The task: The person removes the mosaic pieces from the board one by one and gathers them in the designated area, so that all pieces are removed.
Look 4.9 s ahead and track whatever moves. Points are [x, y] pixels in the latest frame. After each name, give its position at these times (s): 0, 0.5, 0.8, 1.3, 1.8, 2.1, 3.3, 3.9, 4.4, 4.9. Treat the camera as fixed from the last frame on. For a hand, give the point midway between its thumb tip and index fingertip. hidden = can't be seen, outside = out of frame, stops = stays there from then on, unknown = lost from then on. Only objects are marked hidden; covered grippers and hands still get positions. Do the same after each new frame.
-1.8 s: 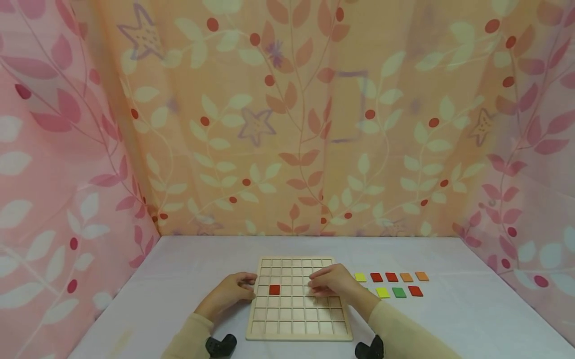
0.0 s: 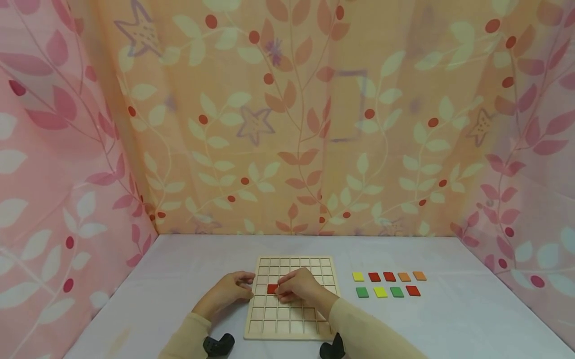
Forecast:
red square mosaic tile: [272, 289] [272, 289] [272, 290] [272, 288] [272, 288] [274, 287] [328, 279] [354, 283] [381, 283] [409, 285]
right hand: [274, 291] [274, 291] [274, 292] [273, 287] [271, 287] [274, 286] [329, 277] [356, 281] [384, 281] [412, 282]

